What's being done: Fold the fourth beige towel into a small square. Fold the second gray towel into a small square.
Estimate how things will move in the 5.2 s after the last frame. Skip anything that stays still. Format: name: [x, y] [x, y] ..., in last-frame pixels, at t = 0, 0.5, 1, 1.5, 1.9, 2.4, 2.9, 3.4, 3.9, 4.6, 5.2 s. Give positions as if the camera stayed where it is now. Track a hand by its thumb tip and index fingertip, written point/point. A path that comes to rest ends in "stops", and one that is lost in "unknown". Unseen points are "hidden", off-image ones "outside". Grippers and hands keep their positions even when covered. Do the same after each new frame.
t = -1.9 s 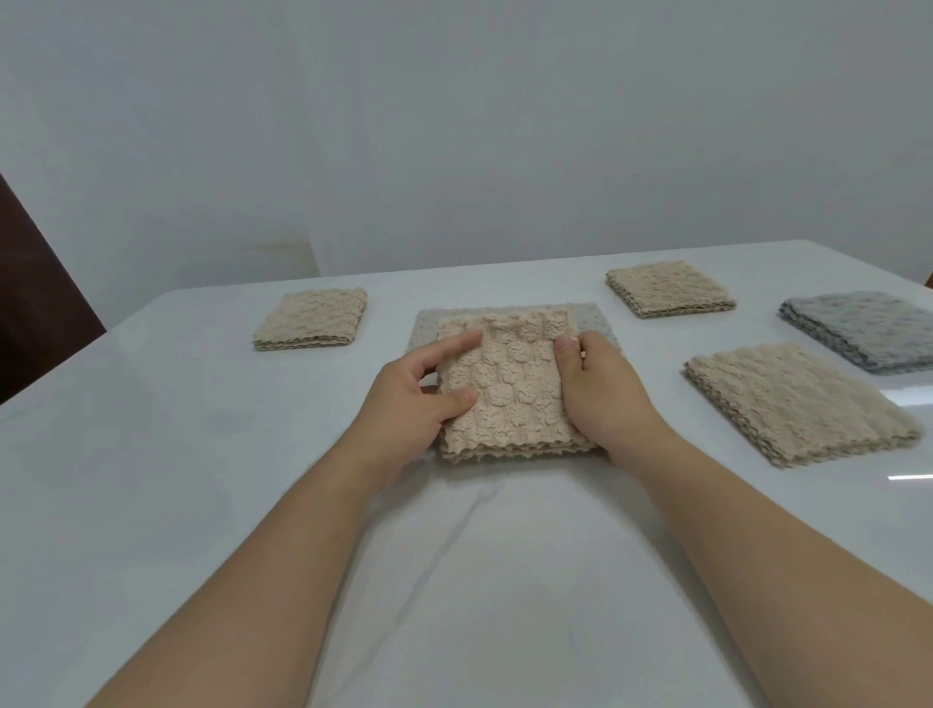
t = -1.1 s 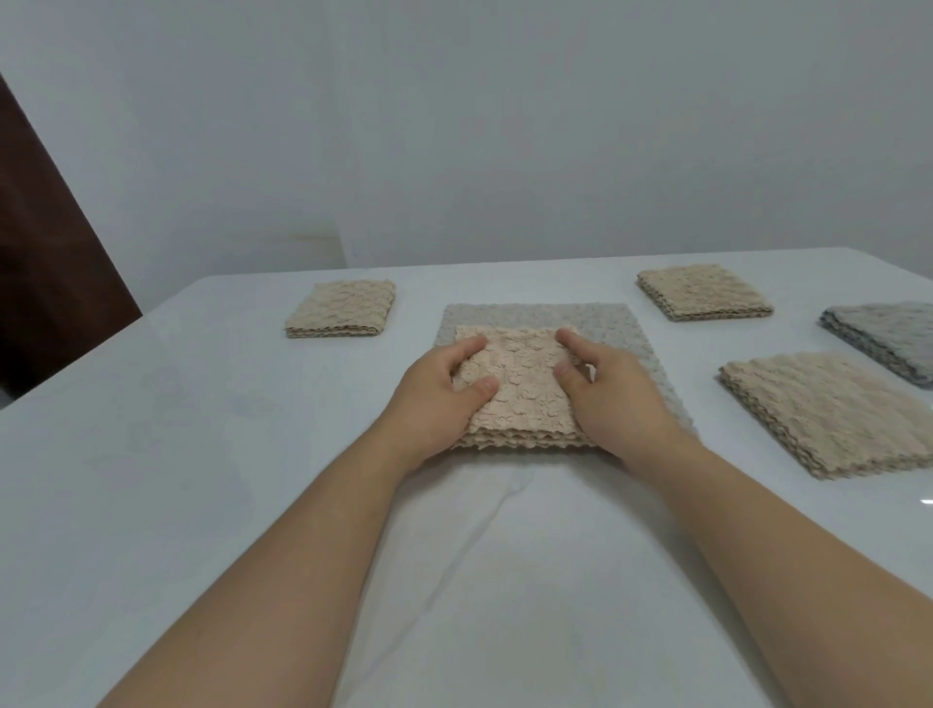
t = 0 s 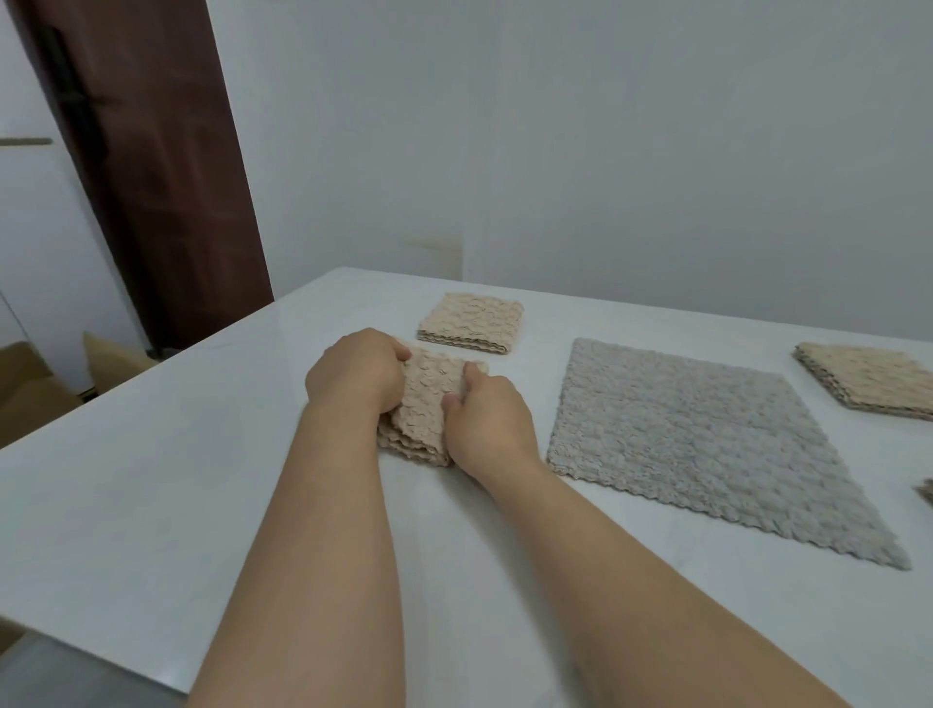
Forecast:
beige textured towel: [423, 403] [406, 407] [366, 403] stops
gray textured towel: [703, 429] [703, 429] [703, 429] [703, 429] [703, 429] [703, 429] [703, 429] [708, 411] [707, 421] [693, 484] [673, 486]
left hand: [373, 378]/[411, 348] [347, 359]/[350, 333] [375, 376]/[398, 353] [401, 362]/[392, 375] [433, 328]/[443, 334] [641, 459]/[675, 450] [626, 468]/[642, 454] [625, 410]/[636, 416] [641, 425]/[633, 420] [627, 413]/[623, 425] [599, 431]/[598, 402]
right hand: [454, 390]/[466, 369] [439, 386]/[455, 346] [421, 425]/[449, 373] [422, 433]/[450, 382] [520, 381]/[503, 379] [794, 489]/[760, 479] [823, 519]/[804, 505] [827, 441]/[814, 435] [805, 468]/[814, 456] [827, 454]/[823, 464] [786, 470]/[799, 461]

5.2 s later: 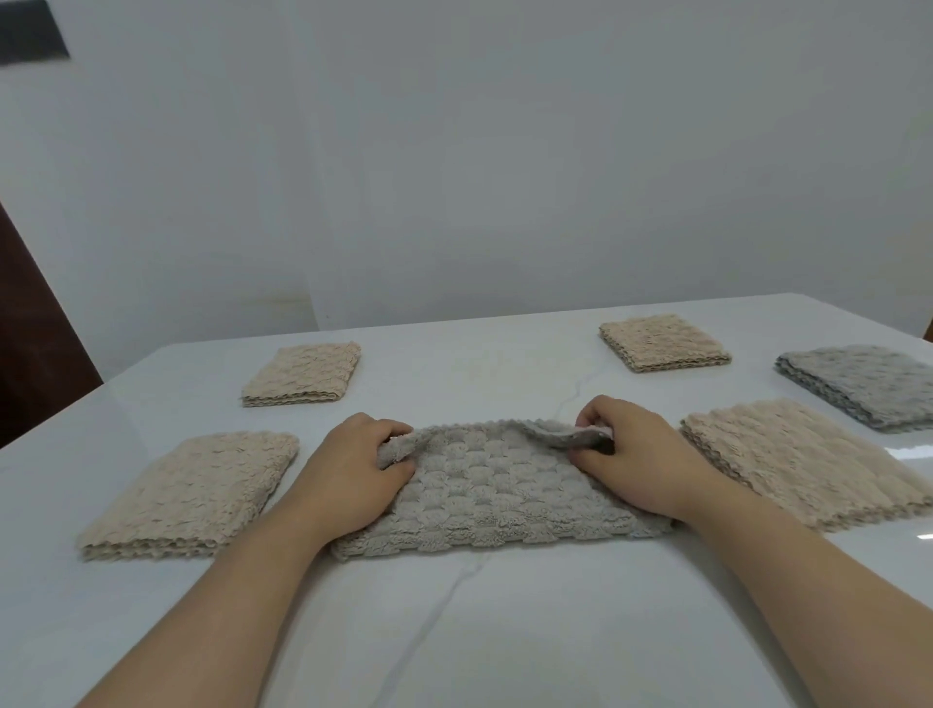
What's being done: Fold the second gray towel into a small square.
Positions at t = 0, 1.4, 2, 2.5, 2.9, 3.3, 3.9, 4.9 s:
gray textured towel: [499, 488] [499, 473] [495, 468] [494, 447] [488, 422] [492, 433] [492, 455] [488, 452]
left hand: [413, 457]/[412, 428] [394, 403]/[392, 406] [391, 411]/[385, 406] [377, 397]/[380, 395] [399, 458]/[397, 447] [394, 477]/[390, 474] [410, 496]/[382, 494] [466, 430]/[459, 404]
right hand: [572, 446]/[580, 436] [596, 414]/[594, 394] [604, 408]/[608, 406] [606, 391]/[611, 391] [598, 425]/[604, 424] [606, 455]/[610, 457] [596, 459]/[628, 471] [501, 427]/[508, 401]

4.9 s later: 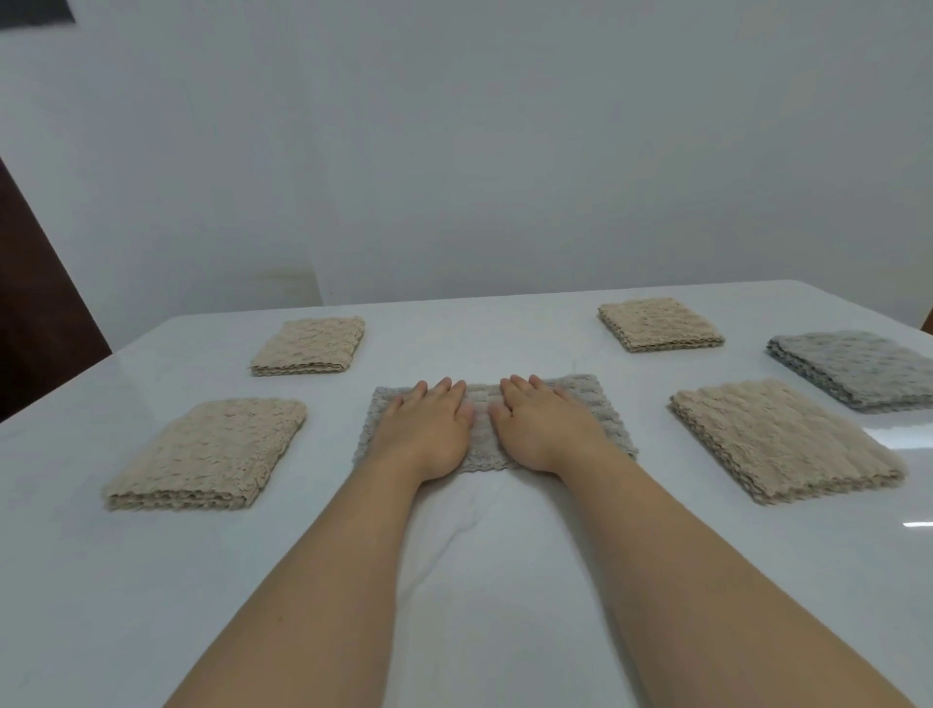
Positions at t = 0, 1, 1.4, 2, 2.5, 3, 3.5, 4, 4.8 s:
gray textured towel: [485, 423] [513, 420] [509, 411] [521, 411] [454, 425] [460, 428] [465, 425] [463, 434] [466, 416]
left hand: [465, 401]/[459, 377] [535, 443]/[494, 383] [546, 457]/[498, 387] [588, 488]/[562, 394] [415, 355]/[424, 389] [437, 397]/[431, 410] [431, 369]/[422, 408] [431, 397]/[407, 405] [445, 329]/[443, 331]
right hand: [498, 399]/[506, 375] [581, 391]/[610, 403] [566, 342]/[587, 339] [529, 328]/[553, 311] [462, 422]/[466, 365] [498, 372]/[492, 362] [513, 385]/[525, 391] [503, 404]/[515, 387] [500, 359]/[518, 367]

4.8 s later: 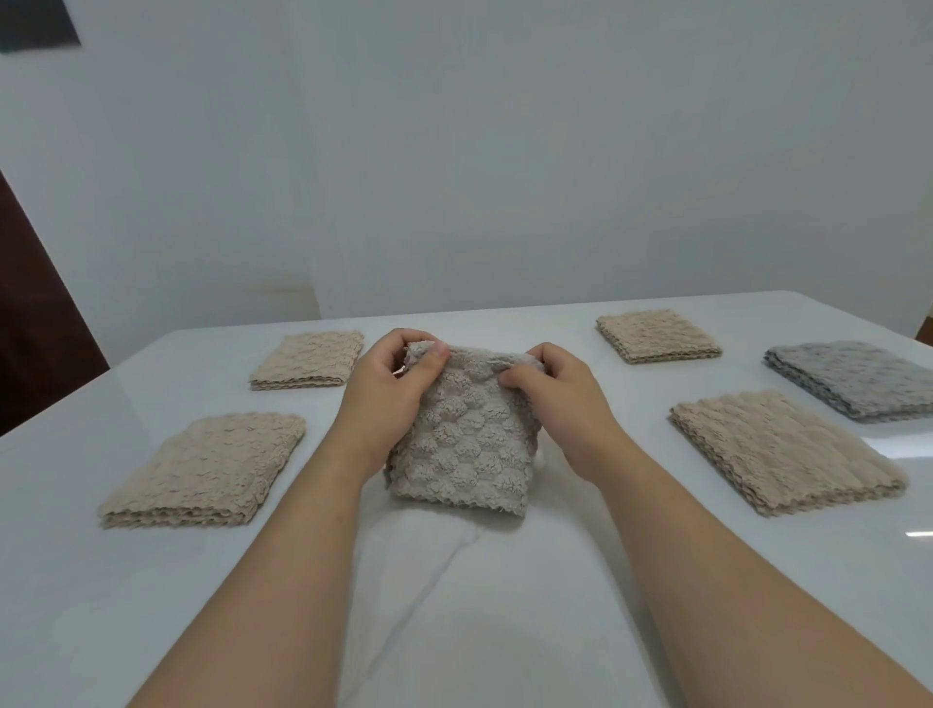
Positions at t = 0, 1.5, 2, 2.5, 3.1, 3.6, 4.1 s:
gray textured towel: [466, 429] [494, 409] [495, 409] [502, 410] [463, 402] [472, 409] [471, 404]
left hand: [445, 342]/[443, 345] [455, 371]/[453, 363] [443, 352]/[422, 346] [458, 367]/[487, 359] [419, 403]/[426, 403] [435, 386]/[441, 389] [429, 399]/[422, 390]
right hand: [500, 372]/[518, 379] [518, 331]/[538, 319] [534, 329]/[543, 360] [541, 333]/[546, 364] [503, 370]/[512, 344] [516, 377]/[520, 349] [533, 384]/[526, 359]

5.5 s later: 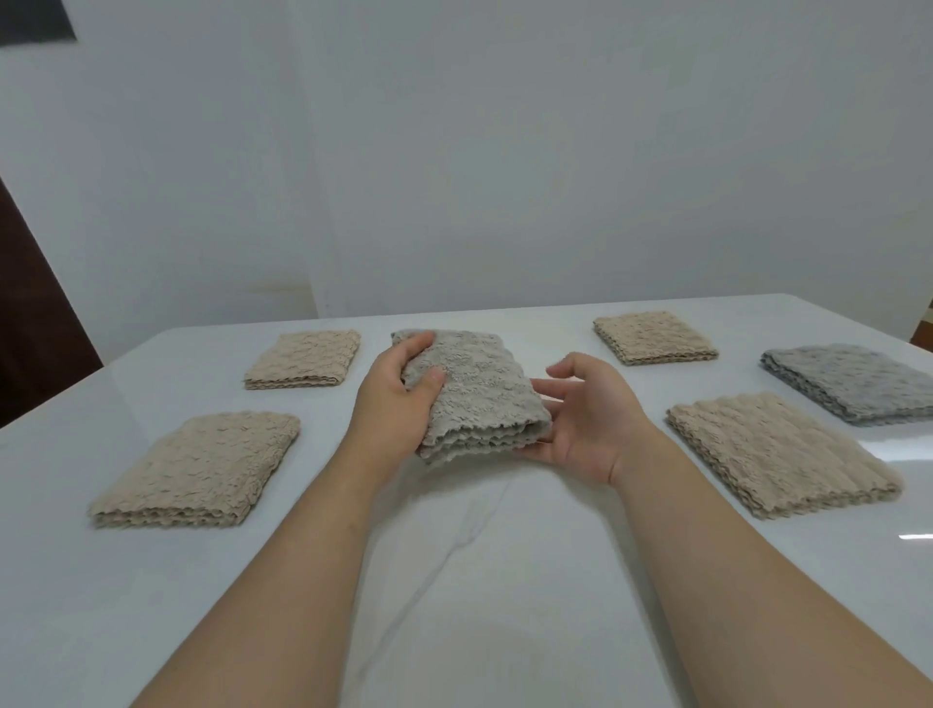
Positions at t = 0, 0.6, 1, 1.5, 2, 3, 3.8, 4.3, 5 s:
gray textured towel: [474, 393] [492, 419] [496, 426] [485, 430] [248, 370] [55, 415] [105, 412] stops
left hand: [439, 367]/[433, 334] [464, 396]/[461, 364] [475, 408]/[461, 377] [466, 409]/[453, 388] [216, 371]/[223, 348] [4, 431]/[59, 385] [37, 407]/[90, 360] [44, 435]/[124, 383] [46, 436]/[110, 377]
right hand: [539, 380]/[510, 388] [531, 372]/[532, 352] [529, 389]/[524, 368] [520, 398]/[518, 380] [320, 316]/[322, 308] [108, 398]/[147, 371] [105, 365]/[165, 350] [88, 440]/[162, 380] [72, 435]/[161, 359]

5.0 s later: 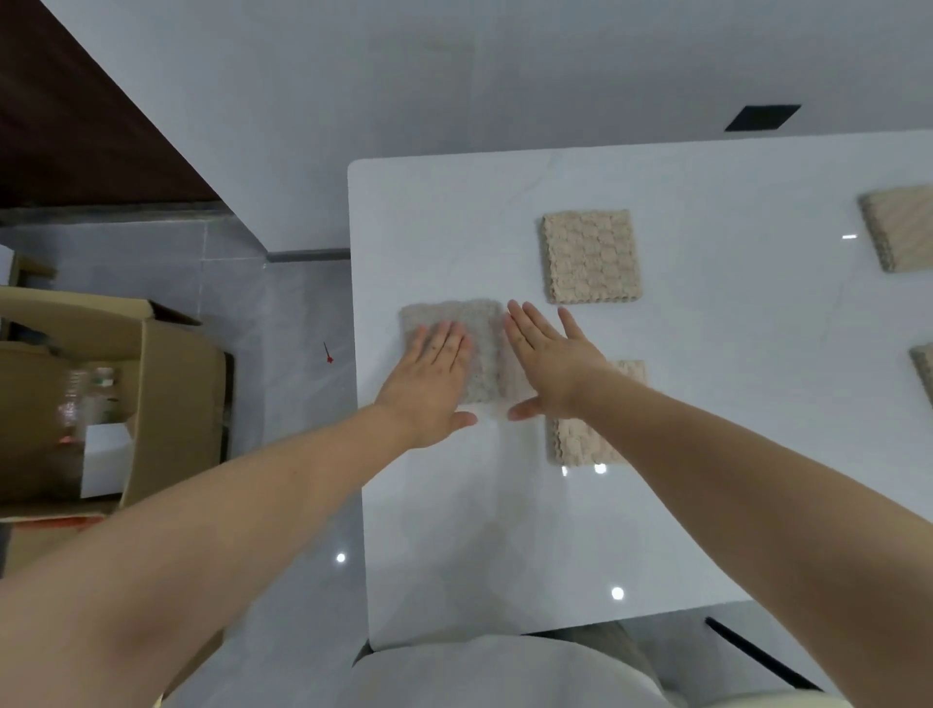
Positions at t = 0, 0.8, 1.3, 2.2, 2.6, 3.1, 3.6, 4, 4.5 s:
beige textured towel: [592, 429] [592, 429] [592, 429] [592, 429] [592, 429] [592, 429] [592, 429] [592, 429] [620, 430]
left hand: [480, 409]/[465, 329] [614, 447]/[588, 366] [639, 465]/[612, 380] [603, 307]/[595, 231] [602, 289]/[599, 226] [587, 265]/[567, 205] [578, 282]/[556, 213] [589, 308]/[571, 267] [583, 417]/[556, 413]
right hand: [506, 409]/[510, 310] [642, 460]/[626, 368] [668, 470]/[648, 380] [652, 312]/[653, 252] [630, 298]/[620, 237] [613, 272]/[610, 207] [604, 286]/[599, 212] [633, 308]/[646, 246] [665, 396]/[660, 396]

